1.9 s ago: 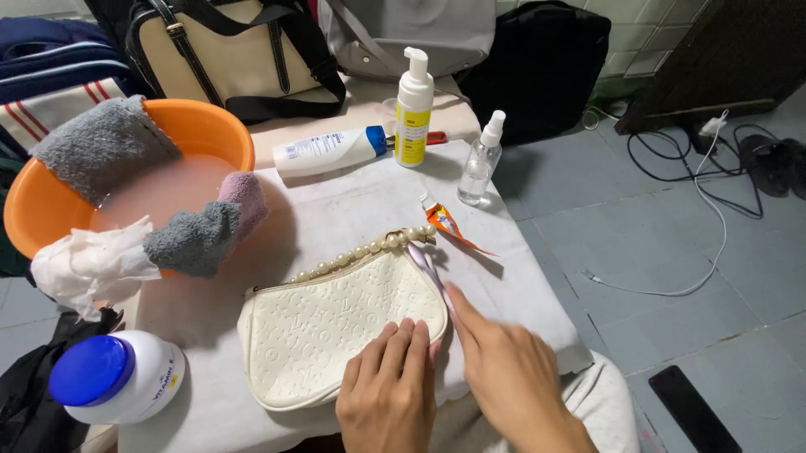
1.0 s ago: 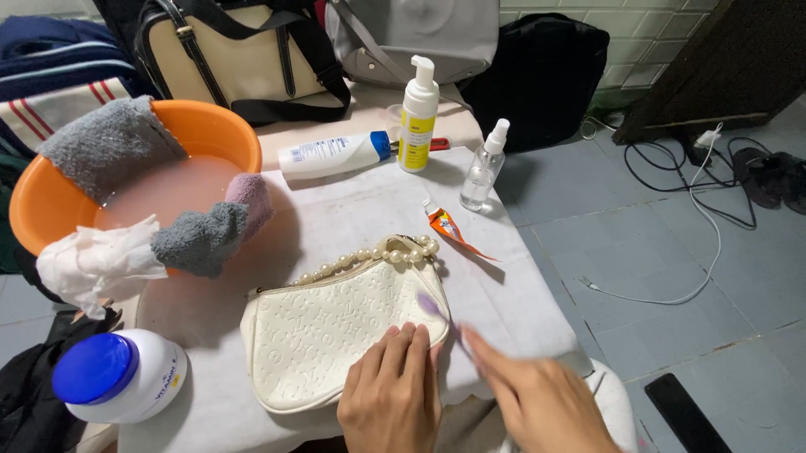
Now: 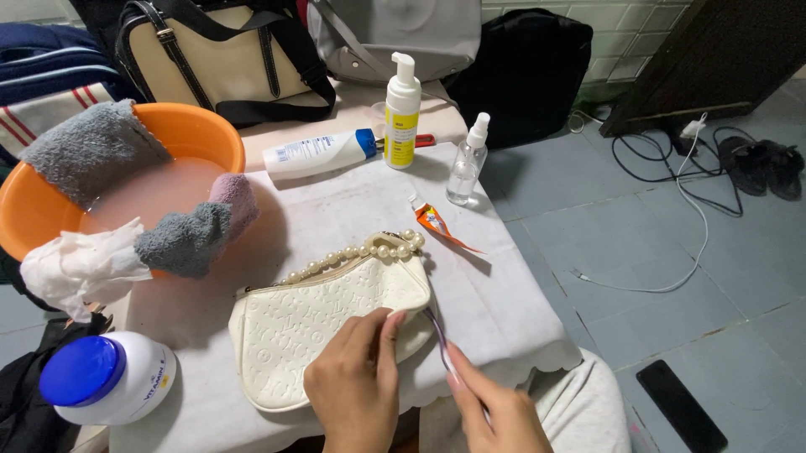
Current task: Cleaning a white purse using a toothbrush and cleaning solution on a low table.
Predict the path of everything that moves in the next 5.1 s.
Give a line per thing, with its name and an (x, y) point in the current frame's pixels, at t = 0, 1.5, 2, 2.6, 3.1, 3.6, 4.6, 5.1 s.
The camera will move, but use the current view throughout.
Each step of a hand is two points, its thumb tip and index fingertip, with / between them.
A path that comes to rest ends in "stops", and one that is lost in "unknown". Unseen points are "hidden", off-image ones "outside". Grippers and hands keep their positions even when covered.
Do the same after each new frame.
purple toothbrush: (445, 349) (446, 312) (430, 296) (423, 302) (400, 276) (394, 285) (283, 354) (315, 309)
left hand: (393, 320)/(390, 318) (408, 343)/(402, 332) (408, 348)/(403, 340) (409, 349)/(403, 337) (380, 402)/(370, 377) (305, 412)/(267, 383) (229, 342)/(214, 330) (229, 343)/(220, 327)
right hand: (458, 389)/(451, 354) (482, 355)/(466, 323) (456, 345)/(448, 304) (462, 349)/(439, 301) (449, 319)/(420, 266) (413, 313)/(416, 283) (337, 381)/(314, 354) (360, 348)/(339, 304)

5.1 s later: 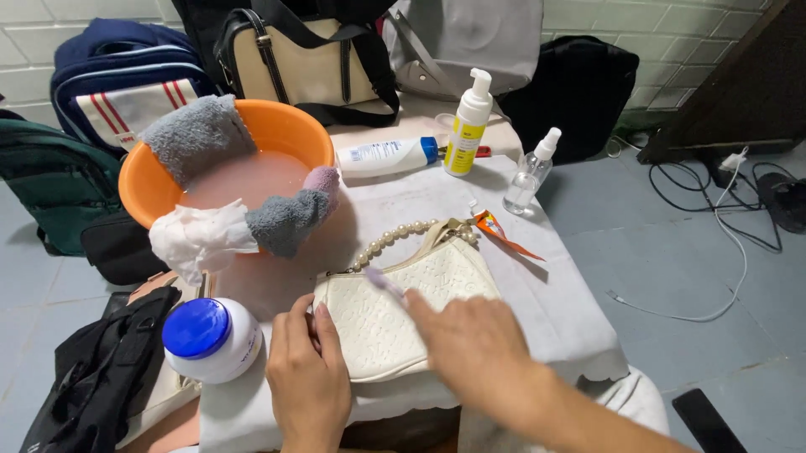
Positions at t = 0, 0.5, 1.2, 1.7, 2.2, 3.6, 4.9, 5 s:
purple toothbrush: (397, 293) (366, 313) (407, 315) (372, 322) (390, 365) (454, 355) (370, 392) (397, 375)
right hand: (438, 331)/(418, 291) (411, 355)/(382, 299) (438, 363)/(420, 314) (402, 373)/(389, 316) (439, 424)/(411, 355) (486, 402)/(468, 364) (435, 417)/(423, 377) (431, 415)/(414, 381)

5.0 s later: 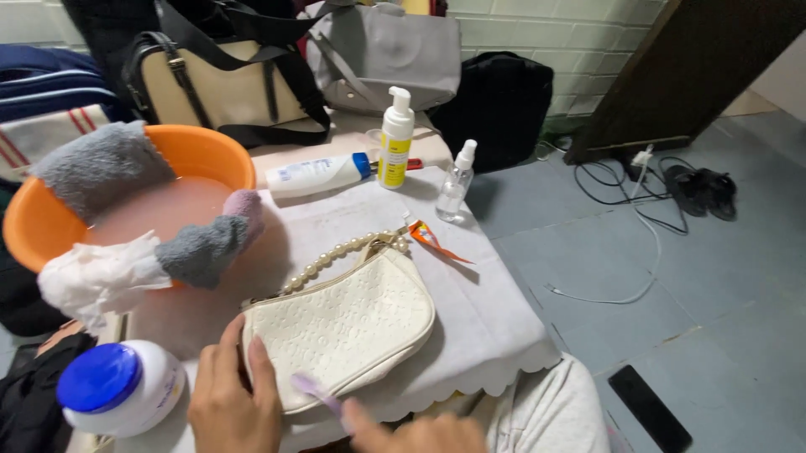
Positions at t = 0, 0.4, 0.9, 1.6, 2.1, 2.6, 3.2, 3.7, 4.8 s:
white purse with pearl handle: (343, 327) (337, 326) (333, 327) (325, 328) (332, 325) (331, 328) (323, 330) (333, 316) (341, 310)
purple toothbrush: (330, 400) (306, 407) (306, 390) (334, 350) (303, 366) (280, 377) (334, 312) (323, 299) (298, 304)
left hand: (256, 348)/(239, 321) (251, 350)/(236, 324) (248, 355)/(231, 325) (236, 353)/(224, 324) (239, 354)/(227, 326) (235, 356)/(222, 328) (227, 352)/(218, 328) (239, 311)/(237, 308) (249, 308)/(242, 306)
right hand: (367, 437)/(349, 403) (358, 390)/(407, 395) (342, 423)/(335, 391) (359, 392)/(331, 334) (343, 406)/(320, 362) (321, 418)/(301, 380) (358, 333)/(351, 322) (339, 315)/(337, 302) (313, 331)/(316, 322)

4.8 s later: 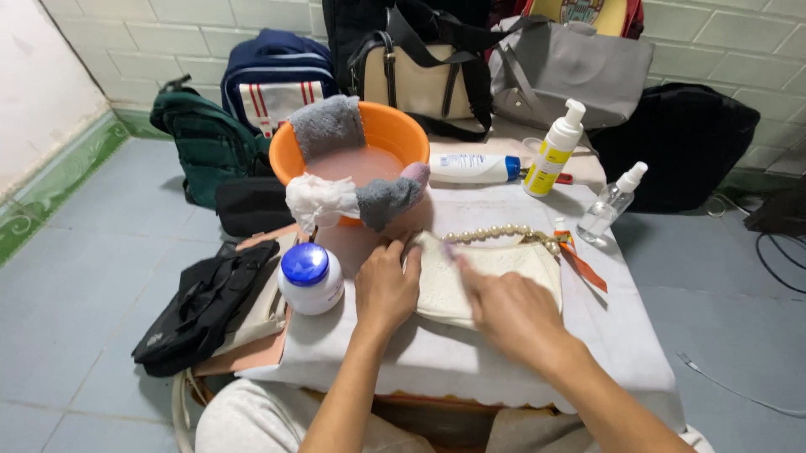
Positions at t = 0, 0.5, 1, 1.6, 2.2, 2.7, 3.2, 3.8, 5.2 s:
purple toothbrush: (458, 259) (426, 291) (453, 300) (549, 278) (541, 295) (553, 324) (496, 334) (563, 334) (568, 296)
left hand: (416, 251)/(407, 250) (412, 254)/(404, 250) (415, 262)/(416, 236) (508, 249)/(495, 201) (448, 297)/(430, 269) (456, 303)/(442, 271) (448, 303)/(432, 270) (478, 308)/(441, 270) (537, 329)/(545, 309)
right hand: (467, 283)/(466, 280) (451, 348)/(436, 293) (465, 338)/(458, 307) (557, 308)/(553, 284) (555, 323)/(548, 304) (561, 353)/(556, 321) (505, 385)/(498, 341) (583, 375)/(571, 338) (587, 335)/(573, 304)

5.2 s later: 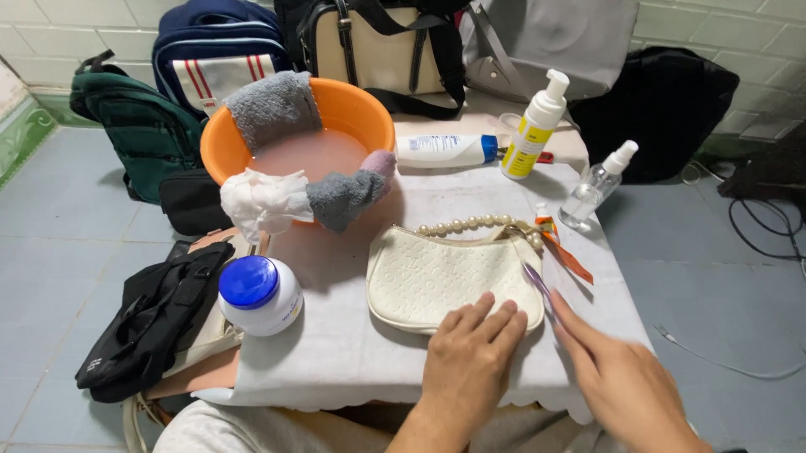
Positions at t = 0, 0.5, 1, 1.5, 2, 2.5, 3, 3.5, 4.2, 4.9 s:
purple toothbrush: (545, 293) (559, 336) (547, 300) (553, 297) (543, 268) (549, 294) (543, 343) (519, 251) (517, 251) (503, 292)
left hand: (511, 337)/(520, 313) (516, 331)/(517, 312) (516, 333)/(519, 311) (511, 335)/(516, 313) (513, 334)/(517, 312) (516, 334)/(520, 315) (517, 333)/(518, 314) (519, 331)/(516, 313) (519, 331)/(515, 313) (512, 336)/(490, 293)
right hand: (566, 338)/(550, 302) (583, 388)/(573, 341) (563, 349)/(555, 307) (572, 340)/(558, 302) (549, 313)/(546, 282) (551, 339)/(550, 304) (562, 400)/(555, 358) (536, 297)/(529, 258) (532, 291)/(527, 254) (525, 339)/(508, 295)

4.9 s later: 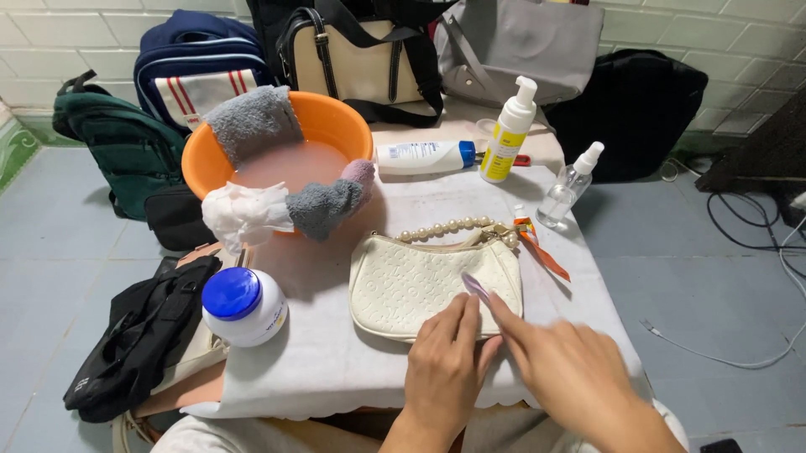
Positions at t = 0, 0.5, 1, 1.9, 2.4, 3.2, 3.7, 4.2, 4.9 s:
purple toothbrush: (485, 297) (499, 333) (491, 288) (475, 273) (477, 280) (485, 272) (374, 274) (381, 256) (401, 333)
left hand: (495, 340)/(471, 299) (491, 344)/(461, 293) (494, 341)/(477, 312) (488, 347)/(474, 318) (492, 342)/(474, 318) (377, 303)/(352, 273) (364, 297)/(340, 282) (355, 299)/(354, 294) (375, 295)/(366, 300)
right hand: (507, 342)/(491, 300) (527, 391)/(511, 348) (513, 318)/(499, 291) (494, 313)/(482, 276) (493, 310)/(487, 289) (498, 302)/(493, 275) (387, 321)/(382, 266) (397, 296)/(395, 257) (422, 391)/(413, 339)

